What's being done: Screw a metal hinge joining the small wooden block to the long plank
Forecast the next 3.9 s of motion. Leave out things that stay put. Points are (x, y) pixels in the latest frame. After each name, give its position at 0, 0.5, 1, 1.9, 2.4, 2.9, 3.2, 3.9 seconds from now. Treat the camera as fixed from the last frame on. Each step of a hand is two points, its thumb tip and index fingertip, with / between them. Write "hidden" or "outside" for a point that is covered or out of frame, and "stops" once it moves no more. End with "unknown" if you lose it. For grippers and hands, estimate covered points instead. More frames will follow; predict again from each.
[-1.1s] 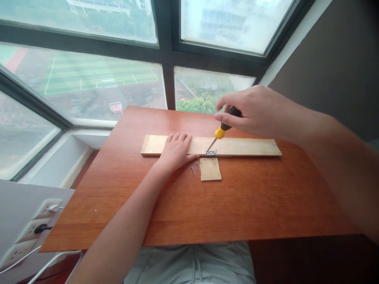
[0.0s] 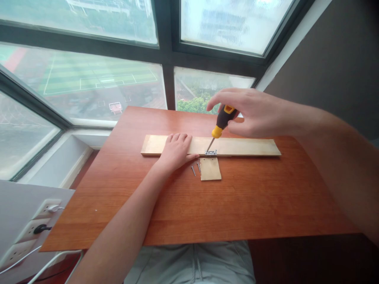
right hand: (224, 125)/(209, 115) (224, 123)/(211, 117) (223, 125)/(211, 120) (219, 115)/(214, 115) (226, 124)/(210, 115) (229, 126)/(208, 115) (218, 112)/(220, 110) (230, 117)/(217, 99)

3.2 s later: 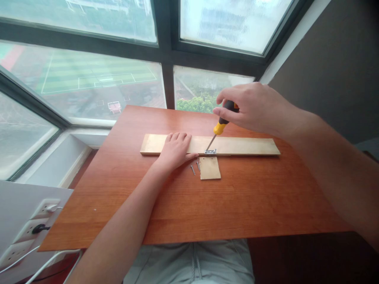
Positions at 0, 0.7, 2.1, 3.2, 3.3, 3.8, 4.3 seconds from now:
yellow and black screwdriver: (220, 126) (223, 120) (225, 133) stops
left hand: (198, 154)/(191, 139) (203, 154)/(199, 141) (208, 149)/(208, 152) (208, 145)/(206, 147) (208, 153)/(204, 155) (205, 155)/(203, 156) (213, 150)/(213, 151)
right hand: (218, 110)/(220, 108) (230, 116)/(217, 98) (246, 129)/(245, 131) stops

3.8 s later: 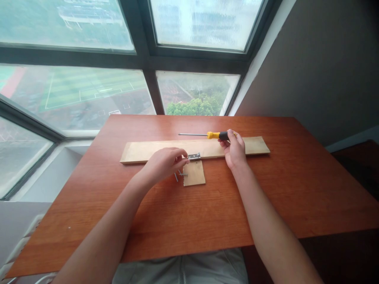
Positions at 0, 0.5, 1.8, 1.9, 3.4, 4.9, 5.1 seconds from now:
metal hinge: (194, 157) hidden hidden hidden (194, 172) (199, 172) (199, 171)
left hand: (187, 161)/(186, 162) (197, 155)/(198, 156) (200, 153)/(196, 155) (200, 151)/(196, 153) (189, 166)/(190, 170) (200, 167)/(195, 170) (200, 167)/(195, 171)

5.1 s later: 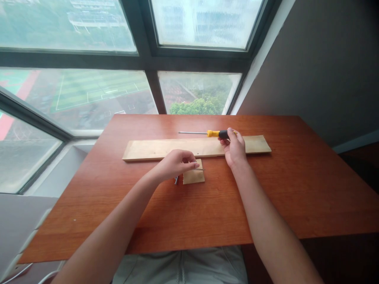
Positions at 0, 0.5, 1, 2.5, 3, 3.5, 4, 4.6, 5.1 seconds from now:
metal hinge: (198, 169) (202, 176) (202, 178) (199, 191) (199, 191) (199, 191) (204, 192) (204, 196) (197, 206)
left hand: (199, 165)/(194, 169) (201, 174)/(197, 175) (200, 176)/(196, 176) (179, 166)/(177, 168) (179, 168)/(179, 170) (183, 173)/(181, 175) (194, 199)/(197, 200) (198, 200)/(197, 202) (189, 211)/(190, 212)

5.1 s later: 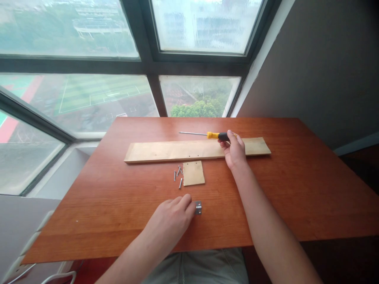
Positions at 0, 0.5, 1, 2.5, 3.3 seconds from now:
yellow and black screwdriver: (209, 136) (209, 135) (212, 140) (209, 146) (183, 161)
metal hinge: (198, 207) (161, 181) (159, 180) hidden hidden
long wooden plank: (198, 149) (198, 149) (197, 150) (153, 139) (153, 139)
small wooden block: (194, 174) (194, 174) (194, 174) (195, 173) (154, 161)
left hand: (189, 212)/(190, 214) (156, 187)/(155, 188) (178, 159)/(176, 145) (189, 184)/(198, 169) (149, 171)/(152, 156)
right hand: (229, 130)/(230, 134) (218, 137)/(213, 135) (211, 141)/(210, 137) (210, 152)/(209, 145) (188, 169)/(183, 159)

